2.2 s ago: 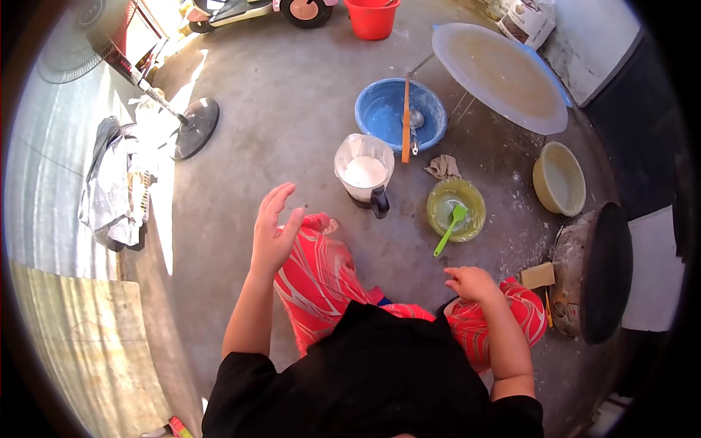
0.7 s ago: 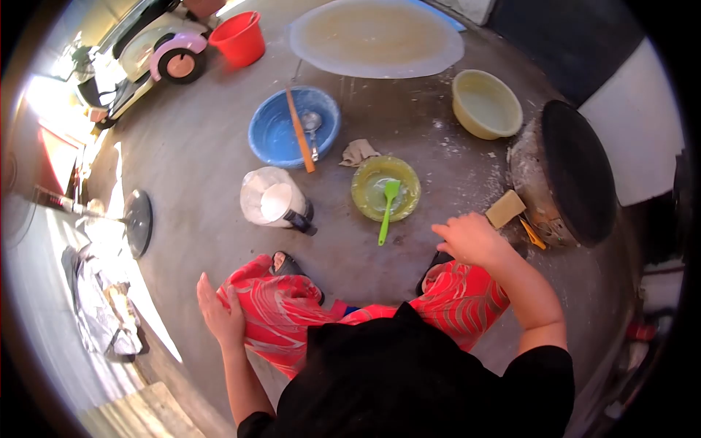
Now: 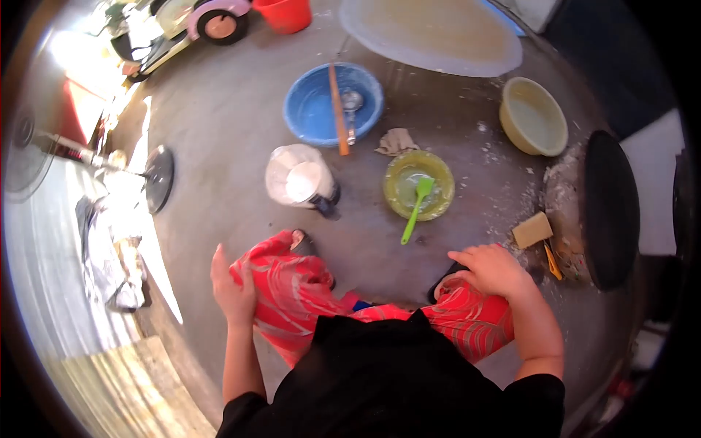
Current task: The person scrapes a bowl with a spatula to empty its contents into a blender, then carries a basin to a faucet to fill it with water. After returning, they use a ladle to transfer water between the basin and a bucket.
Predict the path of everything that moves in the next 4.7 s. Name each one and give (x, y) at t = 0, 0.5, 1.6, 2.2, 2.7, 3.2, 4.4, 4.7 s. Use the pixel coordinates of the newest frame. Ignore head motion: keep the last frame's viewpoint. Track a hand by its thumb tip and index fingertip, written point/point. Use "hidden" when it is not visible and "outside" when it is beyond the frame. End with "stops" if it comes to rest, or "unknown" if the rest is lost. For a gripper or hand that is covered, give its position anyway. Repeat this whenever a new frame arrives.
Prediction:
pale yellow plastic basin: (533, 116) (533, 116) (523, 169) (436, 157) (359, 149) (332, 54) (118, 24) (116, 39)
left hand: (247, 263)/(222, 246) (252, 253)/(226, 237) (259, 250)/(235, 229) (262, 260)/(244, 233) (261, 215)/(244, 200) (237, 298)/(212, 290) (98, 219)/(106, 236) (97, 175)/(104, 192)
right hand: (463, 274)/(461, 255) (524, 158)/(520, 161) (563, 197)/(562, 194) (520, 199)/(505, 188) (455, 172)/(437, 170) (466, 31)/(439, 50) outside (128, 6)/(132, 8)

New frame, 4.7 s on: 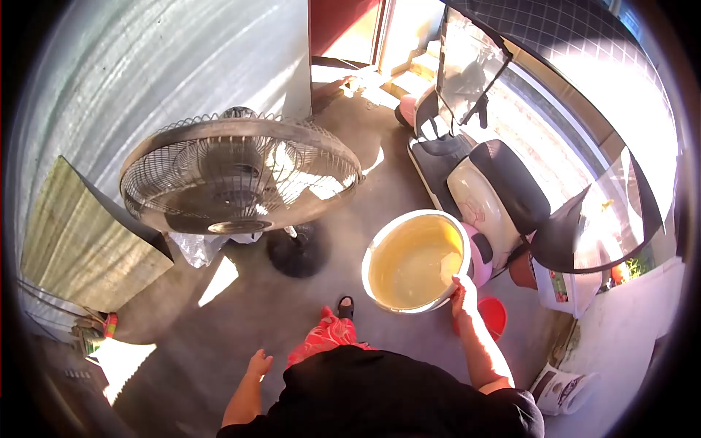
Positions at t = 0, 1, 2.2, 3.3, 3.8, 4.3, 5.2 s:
pale yellow plastic basin: (416, 262) (366, 117) (343, 29) (271, 13) (234, 17) (214, 20) (181, 35)
left hand: (272, 355)/(264, 349) (366, 281)/(369, 286) (326, 56)/(324, 61) (281, 11)/(282, 14) (241, 19)/(245, 20) (220, 23)/(219, 26) (185, 34)/(185, 36)
right hand: (458, 280)/(456, 277) (386, 93)/(383, 100) (358, 21)/(355, 26) (278, 7)/(275, 12) (246, 11)/(243, 14) (226, 12)/(224, 15) (213, 19)/(214, 20)

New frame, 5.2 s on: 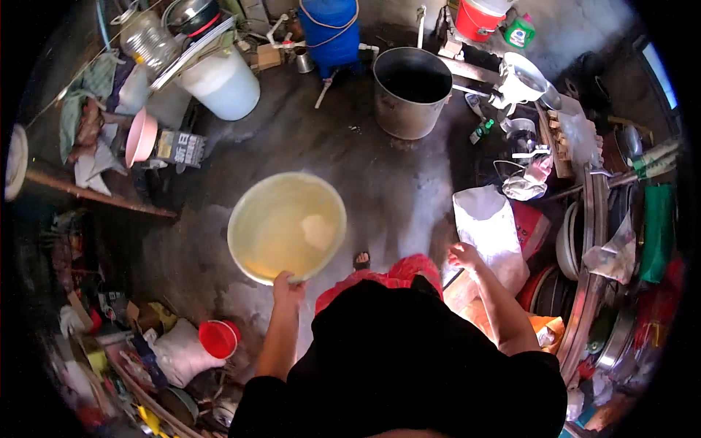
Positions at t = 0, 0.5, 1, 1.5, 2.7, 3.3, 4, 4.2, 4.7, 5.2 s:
pale yellow plastic basin: (287, 228) (374, 87) (398, 69) (400, 70) stops
left hand: (289, 273)/(291, 267) (368, 111)/(365, 113) (395, 83)/(390, 87) (399, 85)/(397, 89) (399, 88)/(392, 91) (396, 92)/(390, 95) (398, 84)/(381, 94) stops
right hand: (450, 247)/(448, 250) (453, 99)/(454, 103) (415, 14)/(425, 15) (429, 18)/(421, 13) (432, 17)/(422, 7) (466, 111)/(462, 111) (472, 118)/(468, 118) (470, 115)/(468, 117) (464, 110)/(464, 114) (465, 113)/(464, 116)

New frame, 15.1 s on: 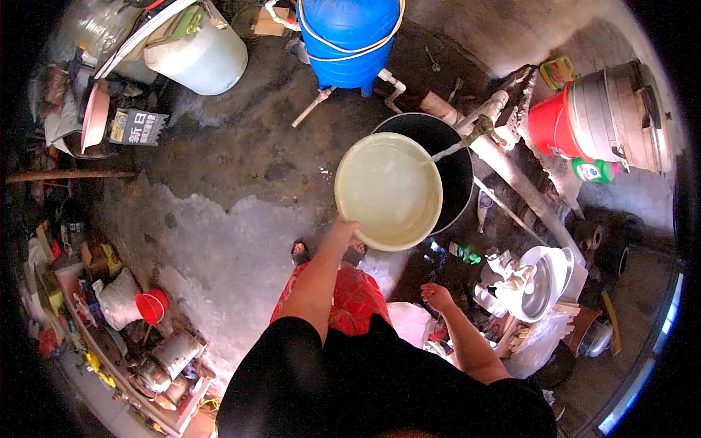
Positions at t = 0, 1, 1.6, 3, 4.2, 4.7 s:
right hand: (424, 292)/(422, 288) (423, 294)/(422, 290) (425, 292)/(422, 289) (500, 147)/(509, 135) (486, 131)/(500, 133) (484, 131)/(498, 133)

